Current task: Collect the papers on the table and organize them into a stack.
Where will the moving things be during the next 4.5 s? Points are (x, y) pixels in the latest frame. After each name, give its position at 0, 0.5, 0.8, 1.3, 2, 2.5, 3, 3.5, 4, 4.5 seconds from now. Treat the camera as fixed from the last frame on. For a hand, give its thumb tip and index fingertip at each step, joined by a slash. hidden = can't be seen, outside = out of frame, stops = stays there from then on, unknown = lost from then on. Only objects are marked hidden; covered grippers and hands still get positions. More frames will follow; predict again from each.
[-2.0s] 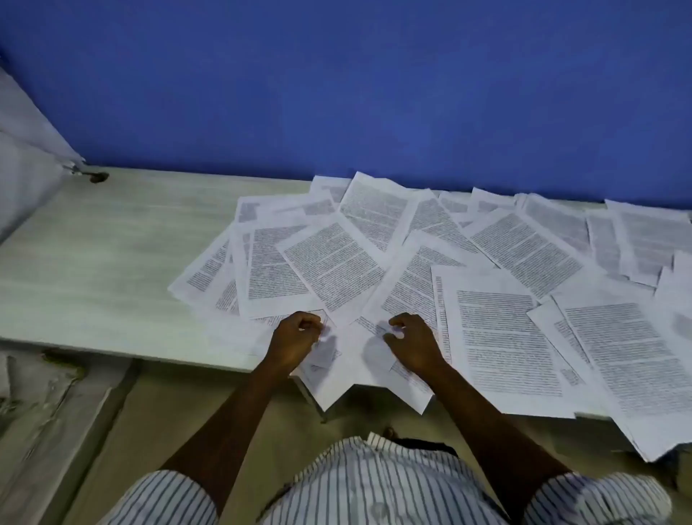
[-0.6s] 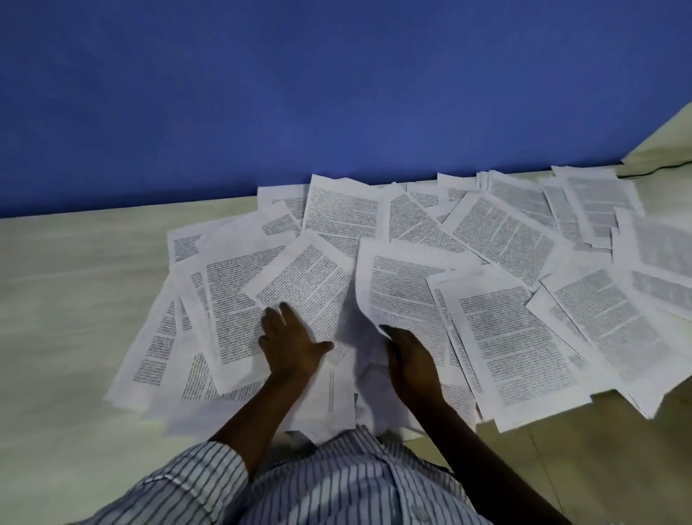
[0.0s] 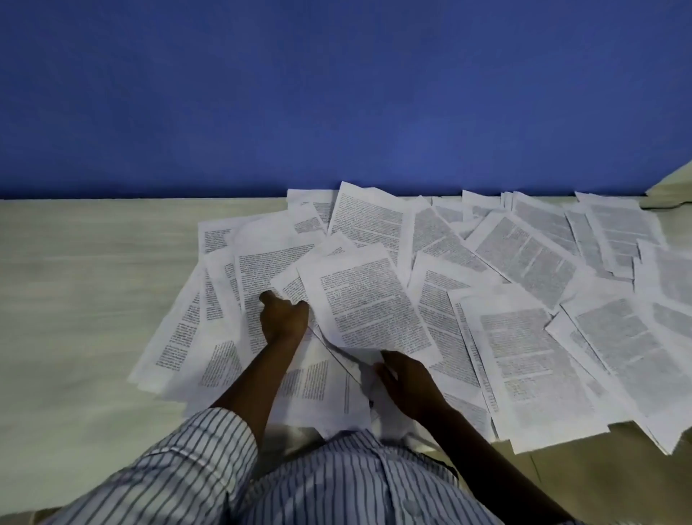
bunch of printed white papers: (365, 303) (367, 301) (370, 309) (370, 306) (372, 306) (368, 301) (400, 338) (438, 340) (447, 356) (438, 357)
left hand: (304, 307)/(278, 300) (318, 283)/(271, 261) (322, 287)/(279, 257) (320, 291)/(288, 268) (338, 263)/(328, 282) (354, 339)/(350, 328) (362, 344)/(365, 330) (402, 339)/(398, 329) (400, 350)/(395, 336) (402, 345)/(397, 333)
right hand: (377, 363)/(376, 353) (375, 356)/(380, 368) (369, 357)/(372, 361) (372, 364)/(375, 362) (376, 364)/(377, 354) (384, 364)/(384, 359) (464, 375)/(494, 368) (479, 362)/(477, 349) (520, 354)/(523, 357) (486, 354)/(486, 363)

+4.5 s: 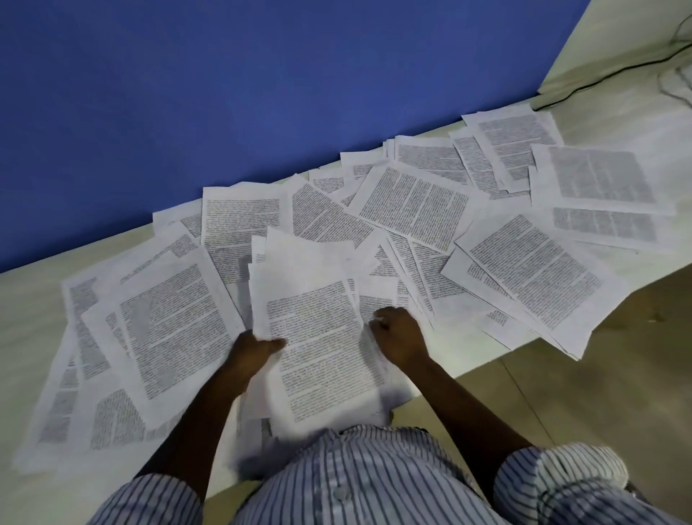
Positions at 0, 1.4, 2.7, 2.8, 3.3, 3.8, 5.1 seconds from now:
bunch of printed white papers: (319, 344) (235, 394) (218, 360) (223, 364) (194, 303) (127, 239) (245, 393)
left hand: (285, 342)/(283, 330) (194, 393)/(198, 376) (192, 392)/(202, 374) (204, 385)/(210, 365) (169, 328)/(155, 309) (91, 273)/(51, 250) (213, 403)/(223, 380)
right hand: (374, 323)/(373, 333) (334, 389)/(343, 386) (271, 350)/(277, 332) (260, 351)/(261, 329) (231, 296)/(232, 273) (265, 226)/(238, 234) (256, 327)/(240, 324)

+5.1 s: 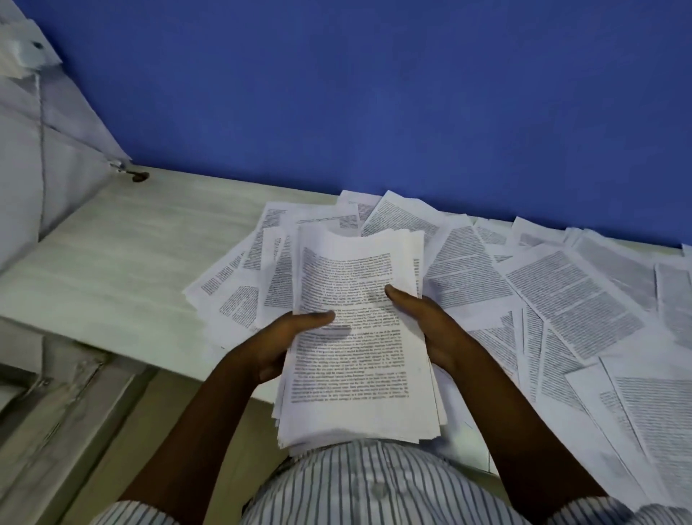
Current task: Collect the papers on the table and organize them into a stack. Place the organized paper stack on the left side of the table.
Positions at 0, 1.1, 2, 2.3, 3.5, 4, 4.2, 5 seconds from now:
bunch of printed white papers: (351, 330) (342, 314) (290, 245) (287, 219) (205, 287) (156, 274) (152, 273) (140, 267)
left hand: (333, 317)/(343, 311) (308, 303)/(321, 303) (272, 250)/(258, 236) (261, 230)/(249, 211) (164, 296)/(171, 289) (107, 300)/(116, 307) (95, 305)/(103, 309) (217, 270)/(212, 258)
right hand: (389, 289)/(375, 283) (382, 261)/(365, 261) (371, 267)/(364, 258) (385, 236)/(372, 237) (209, 289)/(210, 291) (161, 280)/(177, 280) (161, 286)/(179, 275) (298, 292)/(330, 294)

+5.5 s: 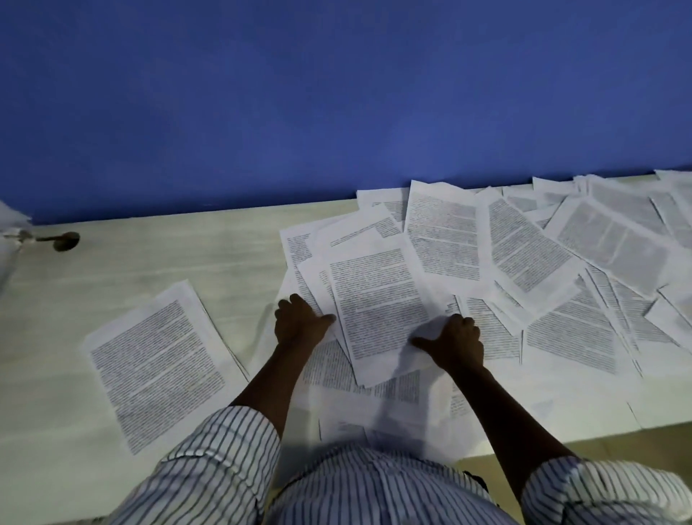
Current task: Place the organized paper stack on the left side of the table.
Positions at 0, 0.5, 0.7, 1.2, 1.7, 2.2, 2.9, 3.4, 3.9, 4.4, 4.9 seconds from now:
bunch of printed white papers: (375, 301) (373, 294) (372, 298) (343, 340) (339, 337) (340, 336) (352, 330) (350, 346) (346, 328) (308, 211) (338, 230)
left hand: (336, 317)/(298, 305) (340, 300)/(333, 295) (343, 313)/(333, 301) (307, 351)/(299, 336) (320, 342)/(312, 331) (322, 343)/(313, 334) (325, 337)/(324, 343) (314, 359)/(316, 344) (328, 344)/(326, 327) (314, 266)/(294, 242) (352, 243)/(320, 215)
right hand: (407, 341)/(451, 325) (415, 323)/(445, 320) (433, 312)/(450, 329) (429, 310)/(433, 330) (412, 318)/(419, 317) (412, 301)/(418, 288) (348, 396)/(343, 381) (399, 331)/(388, 332) (396, 342)/(385, 325) (436, 302)/(403, 299) (453, 260)/(421, 252)

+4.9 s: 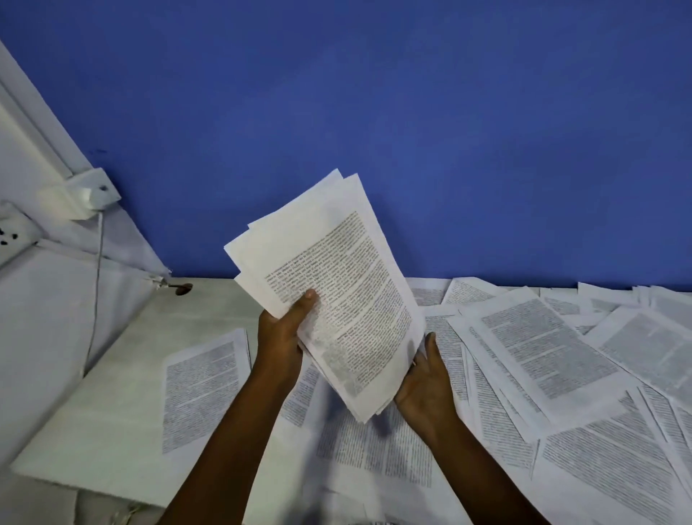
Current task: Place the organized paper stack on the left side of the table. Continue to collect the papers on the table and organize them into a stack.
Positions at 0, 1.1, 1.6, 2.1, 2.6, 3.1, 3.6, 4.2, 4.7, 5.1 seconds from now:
bunch of printed white papers: (333, 294) (325, 403) (264, 413) (209, 403) (205, 394) stops
bunch of printed white papers: (373, 438) (373, 438) (373, 438) (373, 438) (373, 438) (360, 418) (372, 422) (368, 424) (366, 423) (373, 422)
left hand: (317, 296)/(303, 276) (296, 376)/(301, 363) (216, 425)/(220, 410) (162, 415)/(164, 406) (228, 411)/(230, 395) (295, 385)/(282, 371) (311, 396)/(288, 372) (324, 414)/(309, 381) (317, 439)/(304, 385) (307, 409)/(290, 376)
right hand: (426, 334)/(405, 325) (363, 370)/(357, 362) (277, 406)/(280, 403) (227, 403)/(238, 401) (287, 454)/(329, 415) (329, 456)/(350, 423) (397, 445)/(449, 451) (399, 448)/(445, 439) (369, 429)/(407, 381) (418, 418)/(434, 411)

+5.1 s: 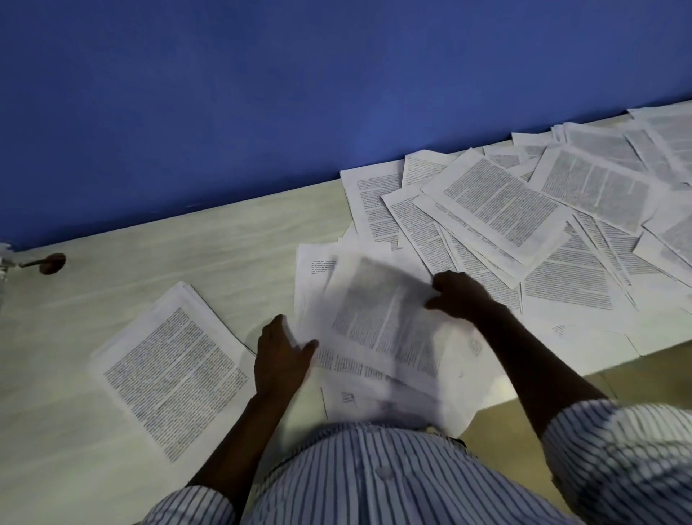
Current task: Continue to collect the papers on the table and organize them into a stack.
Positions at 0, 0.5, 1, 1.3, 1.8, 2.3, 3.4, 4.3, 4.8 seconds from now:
bunch of printed white papers: (381, 325) (398, 338) (391, 334) (389, 343) (408, 339) (427, 342) (410, 347) (392, 353) (366, 374)
left hand: (317, 342)/(279, 317) (342, 349)/(299, 315) (344, 362)/(312, 332) (324, 337)/(311, 331) (342, 281)/(338, 265) (336, 344)/(314, 323) (350, 348)/(306, 327) (391, 370)/(375, 353) (354, 404)/(347, 392)
right hand: (425, 305)/(435, 294) (441, 366)/(470, 337) (436, 332)/(441, 309) (395, 333)/(405, 285) (418, 317)/(433, 294) (460, 332)/(486, 323) (434, 349)/(469, 329) (436, 352)/(444, 339) (443, 344)/(445, 334)

